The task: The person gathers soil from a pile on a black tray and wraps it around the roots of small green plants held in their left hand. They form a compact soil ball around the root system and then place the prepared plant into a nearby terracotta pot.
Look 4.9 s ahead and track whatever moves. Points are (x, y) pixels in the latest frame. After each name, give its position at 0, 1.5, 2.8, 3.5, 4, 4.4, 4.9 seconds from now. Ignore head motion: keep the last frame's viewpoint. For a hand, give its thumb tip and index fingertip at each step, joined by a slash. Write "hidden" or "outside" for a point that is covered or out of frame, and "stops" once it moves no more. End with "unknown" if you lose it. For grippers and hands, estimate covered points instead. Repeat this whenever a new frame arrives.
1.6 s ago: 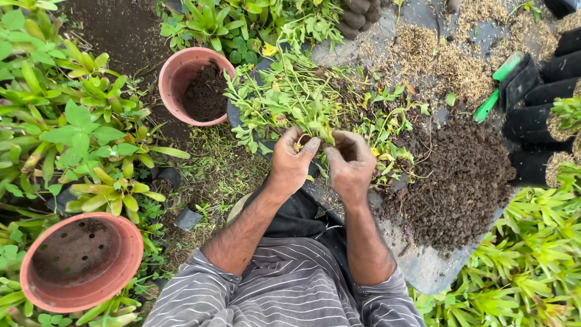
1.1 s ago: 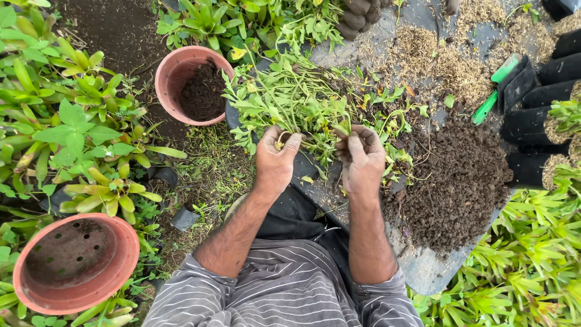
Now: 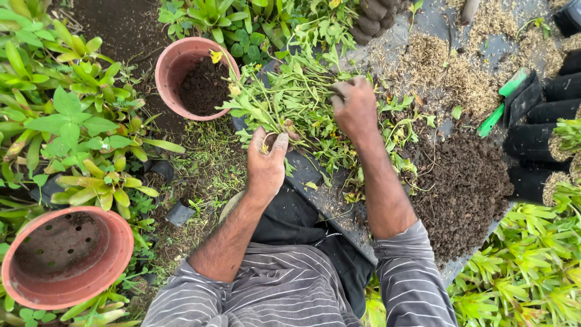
bunch of green plant cuttings: (259, 109) (327, 127) (332, 133) (259, 115) (252, 117) (286, 126) (352, 142)
left hand: (287, 134)/(288, 129) (343, 165)/(339, 155) (353, 168)/(349, 159) (289, 143)/(290, 133) (275, 146)/(275, 140) (306, 156)/(303, 151) (358, 184)/(357, 178)
right hand: (335, 96)/(333, 90) (346, 176)/(352, 162) (366, 187)/(369, 170) (325, 147)/(321, 142) (336, 97)/(331, 95) (384, 144)/(391, 133) (365, 196)/(370, 193)

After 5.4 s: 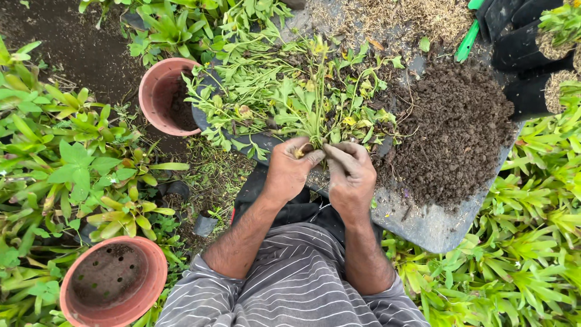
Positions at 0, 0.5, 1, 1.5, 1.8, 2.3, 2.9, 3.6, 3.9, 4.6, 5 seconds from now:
bunch of green plant cuttings: (307, 111) (295, 113) (301, 117) (309, 116) (311, 111) (301, 123) (302, 129) (294, 139) (297, 142) (302, 133) (294, 141)
left hand: (325, 154)/(322, 152) (313, 141)/(309, 139) (317, 149)/(316, 144) (324, 152)/(328, 149) (332, 153)/(334, 150) (326, 149)/(325, 147) (337, 156)/(328, 151) (335, 159)/(334, 151) (346, 164)/(342, 155) (345, 153)/(344, 149) (341, 157)/(338, 154)
right hand: (330, 154)/(327, 145) (311, 163)/(326, 146) (325, 159)/(326, 148) (327, 159)/(328, 149) (333, 163)/(334, 150) (334, 167)/(337, 156) (332, 160)/(338, 152) (345, 166)/(347, 158) (353, 171)/(354, 163) (433, 123)/(451, 95) (442, 111)/(447, 100)

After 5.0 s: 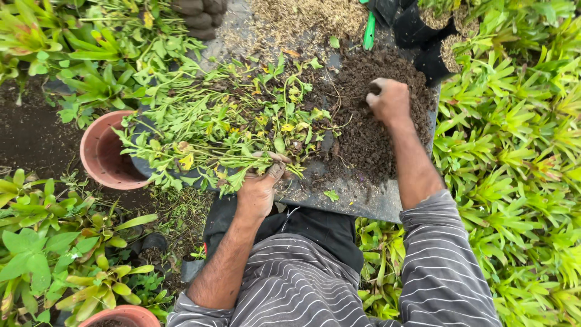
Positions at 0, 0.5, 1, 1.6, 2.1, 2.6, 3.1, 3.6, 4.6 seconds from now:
dark soil ball: (376, 90) (407, 106) (399, 109) (411, 112) (417, 120) (401, 125) (402, 120) (405, 128) (403, 132)
right hand: (368, 95)/(369, 85) (401, 105)/(397, 98) (388, 112)/(389, 104) (400, 105)/(397, 118) (435, 105)/(417, 115) (394, 114)/(401, 111) (416, 108)/(412, 108) (430, 112)/(414, 117) (402, 122)/(406, 117)

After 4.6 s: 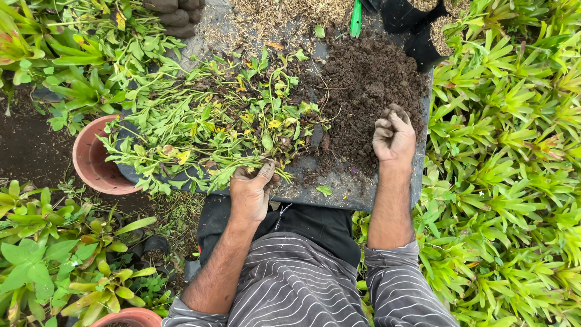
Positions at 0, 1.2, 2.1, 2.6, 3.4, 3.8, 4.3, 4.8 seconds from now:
bunch of green plant cuttings: (229, 162) (230, 162) (231, 162) (231, 162) (239, 159) (254, 152) (273, 137) (286, 137)
dark soil ball: (392, 123) (391, 129) (400, 138) (399, 145) (379, 132) (380, 136) (363, 141) (345, 161)
left hand: (274, 164)/(268, 161) (272, 164)/(267, 161) (273, 165)/(270, 163) (273, 165)/(270, 164) (281, 163)/(278, 161) (297, 157)/(294, 153) (317, 142)/(314, 134) (333, 140)/(328, 138)
right hand: (391, 112)/(395, 106) (390, 121)/(394, 113) (426, 126)/(416, 132) (424, 128)/(408, 134) (383, 128)/(385, 118) (380, 132)/(384, 120) (366, 153)/(372, 126) (359, 155)/(347, 142)

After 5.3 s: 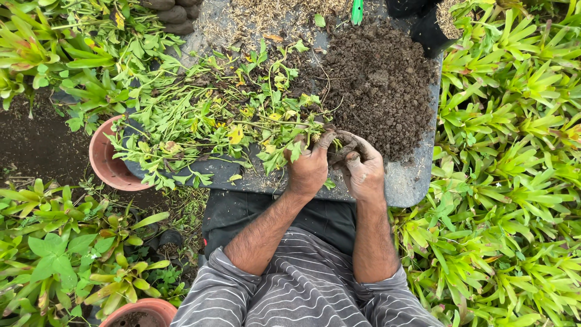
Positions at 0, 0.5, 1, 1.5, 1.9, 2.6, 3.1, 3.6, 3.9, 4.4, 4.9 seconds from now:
bunch of green plant cuttings: (283, 134) (282, 137) (283, 137) (291, 146) (289, 144) (283, 127) (267, 120) (266, 112) (268, 111) (262, 111) (270, 112)
dark soil ball: (341, 153) (336, 152) (340, 153) (338, 155) (336, 155) (335, 150) (324, 151) (320, 153) (314, 149) (308, 144) (311, 151)
left hand: (331, 134)/(323, 133) (331, 130)/(318, 132) (330, 139)/(319, 135) (320, 164)/(325, 152) (323, 160)/(325, 153) (324, 143)/(323, 130) (314, 125)/(309, 123) (305, 114)/(307, 120) (300, 114)/(309, 117) (294, 119)/(301, 115) (304, 122)/(310, 126)
right hand: (351, 152)/(344, 133) (341, 147)/(339, 136) (336, 153)/(340, 138) (341, 150)/(343, 142) (337, 147)/(341, 142) (343, 154)/(345, 130) (314, 157)/(326, 139) (317, 156)/(321, 146) (328, 154)/(331, 149) (375, 133)/(379, 121) (314, 157)/(320, 147)

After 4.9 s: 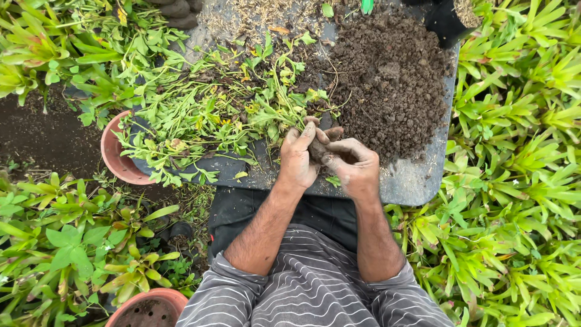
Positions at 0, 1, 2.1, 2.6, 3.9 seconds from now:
bunch of green plant cuttings: (277, 109) (273, 98) (281, 101) (303, 96) (281, 100)
dark soil ball: (319, 150) (303, 149) (316, 149) (318, 153) (313, 150)
left hand: (312, 120)/(319, 124) (293, 119)/(306, 136) (306, 128)/(314, 136) (318, 138)/(329, 126) (303, 130)/(314, 133)
right hand: (322, 156)/(329, 146) (358, 146)/(371, 127) (331, 151)/(328, 143) (321, 148)/(326, 146) (314, 160)/(322, 143)

